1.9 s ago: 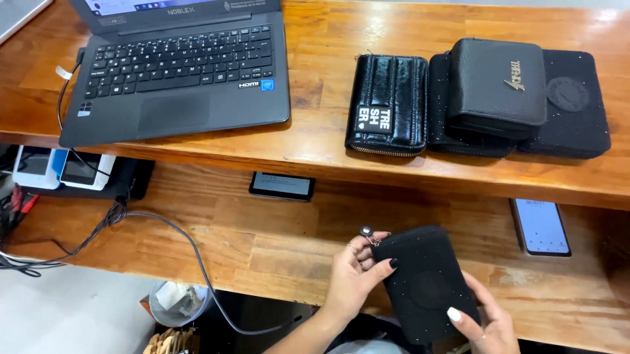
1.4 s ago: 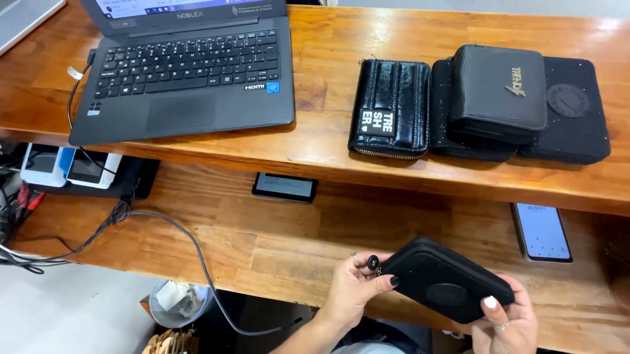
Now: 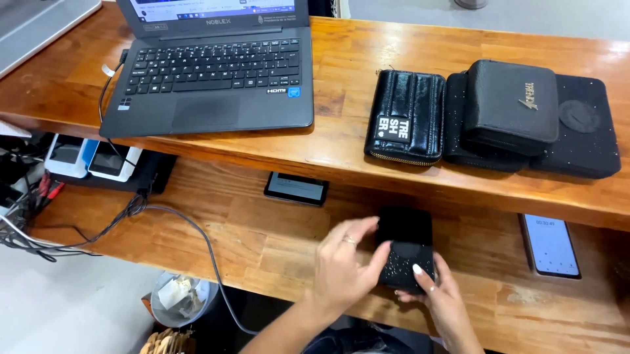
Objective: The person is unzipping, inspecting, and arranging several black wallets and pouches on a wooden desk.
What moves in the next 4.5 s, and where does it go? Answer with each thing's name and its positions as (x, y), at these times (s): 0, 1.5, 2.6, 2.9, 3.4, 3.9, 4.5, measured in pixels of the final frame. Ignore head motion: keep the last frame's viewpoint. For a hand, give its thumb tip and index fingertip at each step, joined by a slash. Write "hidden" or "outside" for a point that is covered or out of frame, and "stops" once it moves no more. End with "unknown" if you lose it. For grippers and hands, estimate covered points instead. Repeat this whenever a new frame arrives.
black speckled zip wallet: (405, 251) (391, 216) stops
glossy black wallet with white lettering: (406, 117) (436, 285) (410, 257) (381, 249) (381, 252) (419, 267) (436, 272)
left hand: (388, 240)/(378, 220) (412, 334)/(434, 257) (422, 302)/(373, 214) (384, 246)/(362, 218) (361, 228)/(396, 246) (419, 280)/(397, 222) (413, 296)/(401, 222)
right hand: (416, 269)/(420, 252) (464, 272)/(446, 239) (437, 290)/(445, 305) (408, 303)/(419, 320) (410, 311)/(414, 323) (443, 309)/(436, 271) (444, 298)/(459, 268)

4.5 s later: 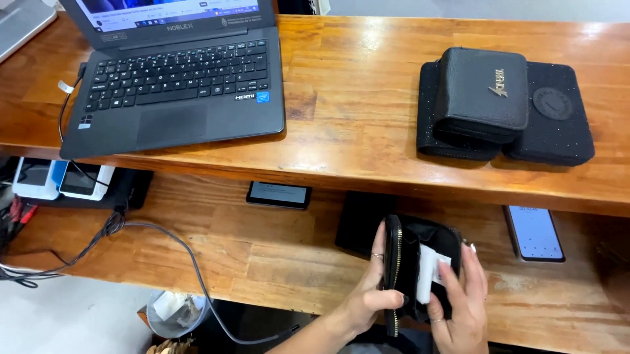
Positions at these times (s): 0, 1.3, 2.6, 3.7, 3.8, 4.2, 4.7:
glossy black wallet with white lettering: (420, 272) (419, 284) (422, 283) (417, 289) (416, 291) (432, 289) (441, 289)
small white paper tag: (442, 267) (441, 279) (477, 309) (509, 305) (489, 314) (426, 303) (430, 310)
left hand: (400, 298)/(386, 221) (424, 305)/(381, 236) (419, 290)/(387, 235) (398, 288)/(417, 281) (394, 292)/(413, 292) (410, 311)/(421, 246) (420, 308)/(414, 235)
right hand: (432, 295)/(445, 264) (448, 292)/(446, 266) (494, 307)/(477, 301) (511, 313)/(533, 294) (499, 321)/(515, 310) (435, 309)/(437, 317) (426, 311)/(430, 311)

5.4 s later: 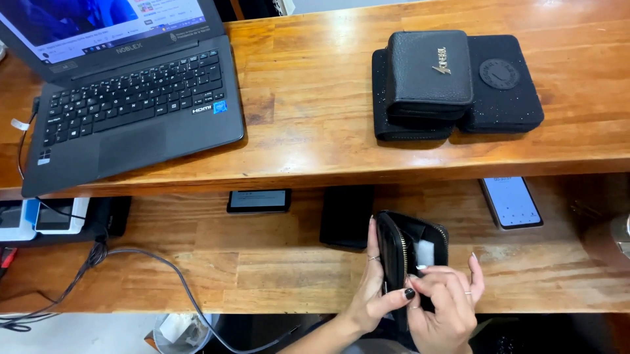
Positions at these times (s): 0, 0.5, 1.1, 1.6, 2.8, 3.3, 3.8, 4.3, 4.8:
glossy black wallet with white lettering: (411, 265) (406, 270) (415, 267) (415, 274) (403, 279) (405, 278) (414, 281) (393, 254) (376, 237)
left hand: (410, 292)/(372, 221) (385, 293)/(396, 265) (399, 293)/(376, 220) (403, 285)/(385, 223) (385, 270)/(399, 238) (383, 276)/(398, 256) (390, 274)/(408, 237) (386, 259)/(364, 218) (374, 248)/(370, 228)
right hand: (412, 279)/(413, 290) (397, 295)/(400, 308) (407, 286)/(410, 295) (414, 273)/(412, 279) (384, 312)/(390, 262) (394, 317)/(393, 262) (401, 289)/(404, 262) (421, 298)/(452, 229) (426, 268)/(410, 242)

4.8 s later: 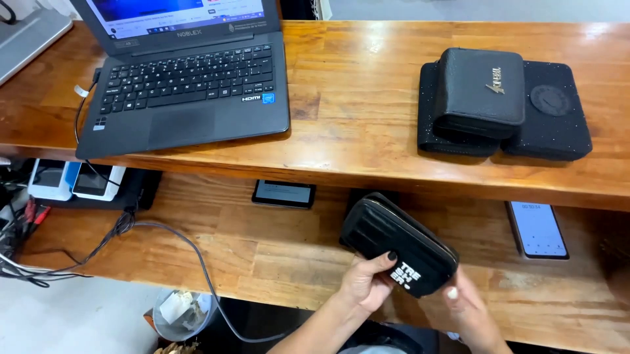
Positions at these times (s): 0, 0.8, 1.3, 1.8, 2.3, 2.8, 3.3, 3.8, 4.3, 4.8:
black speckled zip wallet: (354, 205) (354, 205) (354, 205) (365, 217) (374, 225) (385, 227) (388, 230) (391, 215) stops
glossy black wallet with white lettering: (400, 246) (430, 294) (420, 288) (402, 236) (371, 225) (324, 225) (340, 227) stops
black leather wallet with gold logo: (479, 91) (479, 91) (479, 91) (479, 91) (479, 91) (479, 91) (479, 91) (479, 91) (453, 223) (398, 302)
left hand: (394, 257)/(390, 236) (390, 309)/(407, 279) (416, 304)/(402, 257) (349, 214)/(345, 199) (360, 232)/(344, 207) (318, 236)/(300, 210) (332, 238)/(314, 223) (380, 272)/(373, 272) (404, 281)/(410, 231) (412, 293)/(408, 268)
right hand: (445, 283)/(430, 256) (477, 286)/(489, 321) (437, 298)/(454, 273) (417, 236)/(422, 225) (389, 223)/(402, 203) (366, 258)/(384, 217) (374, 270)/(385, 224) (426, 114)/(519, 28) (425, 253)/(507, 206) (431, 265)/(410, 247)

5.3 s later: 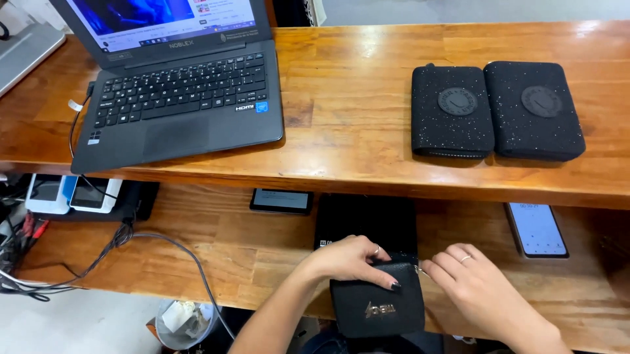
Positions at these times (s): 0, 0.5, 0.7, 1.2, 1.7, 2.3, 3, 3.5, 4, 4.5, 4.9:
black leather wallet with gold logo: (378, 300) (390, 250) (401, 255) (421, 279) (424, 288) (432, 283) (428, 280) (429, 280) (430, 281) (431, 285) (428, 274)
left hand: (394, 282)/(393, 272) (370, 222)/(376, 230) (365, 231)/(379, 237) (402, 254)/(403, 237) (404, 285)/(397, 233) (411, 296)/(389, 231) (416, 283)/(382, 232) (425, 285)/(382, 233) (422, 287)/(387, 232) (402, 292)/(403, 230) (415, 296)/(387, 219)
right hand: (445, 273)/(426, 264) (423, 300)/(416, 295) (401, 300)/(398, 294) (427, 327)/(439, 274) (446, 330)/(444, 286) (462, 294)/(477, 268) (452, 291)/(472, 252) (474, 275)/(471, 249) (459, 275)/(474, 254) (457, 301)/(478, 267) (435, 303)/(442, 283)

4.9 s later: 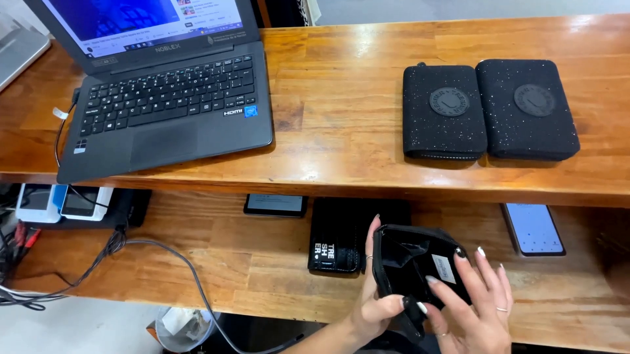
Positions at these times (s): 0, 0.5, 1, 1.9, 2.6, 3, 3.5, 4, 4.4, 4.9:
black leather wallet with gold logo: (419, 273) (417, 274) (432, 279) (452, 305) (439, 300) (443, 294) (454, 311) (447, 304) (439, 308) (414, 272)
left hand: (406, 296)/(378, 219) (401, 278)/(378, 223) (410, 270)/(394, 219) (439, 333)/(431, 242) (436, 320)/(424, 240) (433, 321)/(435, 238) (423, 340)/(438, 249) (411, 315)/(428, 235) (404, 309)/(440, 242) (414, 264)/(396, 224)
right hand: (427, 302)/(432, 282) (421, 298)/(415, 288) (432, 316)/(432, 293) (464, 291)/(460, 292) (444, 306)/(440, 309) (454, 298)/(448, 304) (498, 338)/(473, 345) (478, 310)/(455, 318) (476, 318)/(442, 307) (472, 321)/(474, 262)

